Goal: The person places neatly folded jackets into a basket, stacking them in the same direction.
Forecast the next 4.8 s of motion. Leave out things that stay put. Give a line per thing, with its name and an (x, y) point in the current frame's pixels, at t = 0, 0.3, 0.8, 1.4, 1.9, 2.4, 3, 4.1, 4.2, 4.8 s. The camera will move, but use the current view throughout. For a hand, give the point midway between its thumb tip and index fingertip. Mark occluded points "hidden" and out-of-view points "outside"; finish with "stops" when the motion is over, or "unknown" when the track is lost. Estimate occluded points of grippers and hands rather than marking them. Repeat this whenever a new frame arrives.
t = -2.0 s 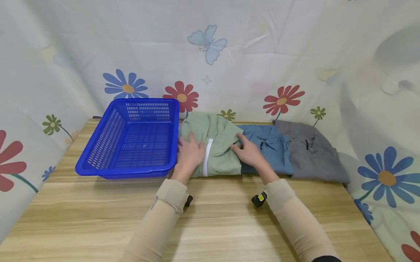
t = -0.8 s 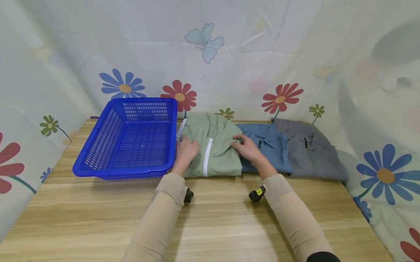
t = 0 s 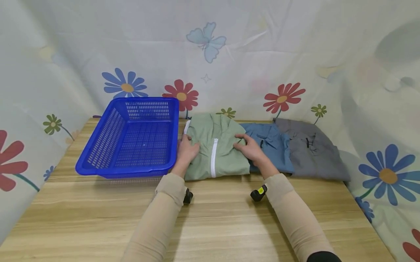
green jacket with white zipper: (216, 145) (216, 145) (216, 145) (216, 144) (218, 146) (220, 149) (222, 150) (223, 145) (223, 145) (206, 134)
left hand: (190, 141) (189, 140) (190, 142) (190, 143) (195, 144) (197, 146) (196, 146) (196, 136) (195, 135) (177, 124)
right hand: (230, 139) (230, 137) (235, 134) (239, 130) (234, 136) (237, 136) (237, 139) (237, 139) (236, 138) (223, 128)

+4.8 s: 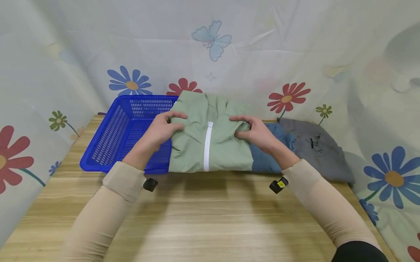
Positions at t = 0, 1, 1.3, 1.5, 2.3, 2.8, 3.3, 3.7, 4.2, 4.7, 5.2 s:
green jacket with white zipper: (210, 132) (164, 123) (155, 127) (150, 128) (139, 129) (143, 138) stops
left hand: (182, 122) (142, 113) (134, 118) (130, 121) (118, 122) (121, 122) (120, 118) (137, 120) (165, 129) (186, 140) (208, 153)
right hand: (227, 127) (187, 116) (178, 119) (173, 120) (162, 121) (165, 119) (176, 119) (190, 125) (209, 138) (235, 145) (253, 144)

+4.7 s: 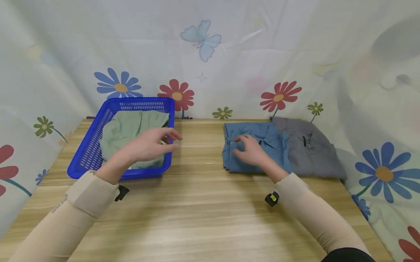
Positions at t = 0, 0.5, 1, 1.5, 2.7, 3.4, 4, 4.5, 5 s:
blue folded jacket: (257, 147) (257, 147) (253, 148) (240, 150) (224, 155) (224, 155) (225, 159) (225, 161) (217, 147)
left hand: (178, 143) (201, 154) (208, 160) (205, 153) (198, 148) (198, 146) (202, 151) (202, 153) (195, 134)
right hand: (229, 145) (246, 143) (245, 148) (232, 150) (238, 146) (240, 150) (242, 154) (241, 154) (236, 141)

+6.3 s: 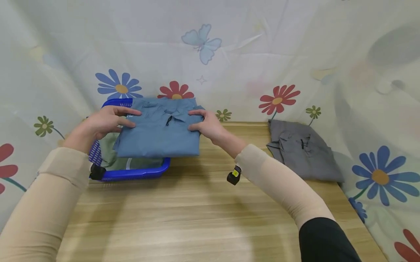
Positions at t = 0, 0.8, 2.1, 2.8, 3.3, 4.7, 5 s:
blue folded jacket: (161, 128) (134, 136) (130, 141) stops
gray folded jacket: (303, 151) (303, 151) (303, 151) (303, 151) (303, 151) hidden (292, 150)
left hand: (137, 120) (114, 129) (117, 122) (145, 135) (157, 140) (197, 167) (203, 176)
right hand: (184, 121) (158, 127) (174, 127) (202, 149) (233, 145) unknown

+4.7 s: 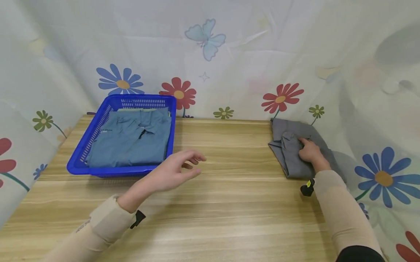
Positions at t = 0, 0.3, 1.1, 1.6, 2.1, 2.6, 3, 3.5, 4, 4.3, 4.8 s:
gray folded jacket: hidden (295, 149) (270, 151) (253, 156) (237, 159) (225, 162) stops
left hand: (200, 165) (205, 174) (207, 174) (206, 168) (201, 157) (194, 151) (197, 155) (199, 153) (199, 148) (199, 144) (200, 142)

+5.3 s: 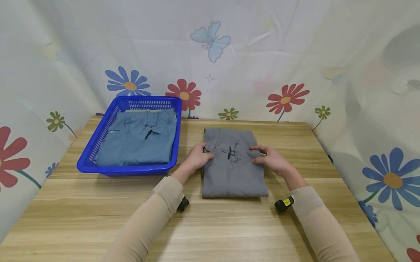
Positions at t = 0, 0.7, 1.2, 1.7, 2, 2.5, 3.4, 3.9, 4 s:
gray folded jacket: (232, 162) (230, 151) (214, 138) (186, 129) (169, 127) (143, 129) (132, 135) stops
left hand: (208, 148) (205, 134) (185, 120) (161, 111) (146, 108) (120, 108) (106, 116) unknown
right hand: (246, 154) (245, 140) (232, 125) (207, 115) (192, 113) (169, 115) (158, 125) stops

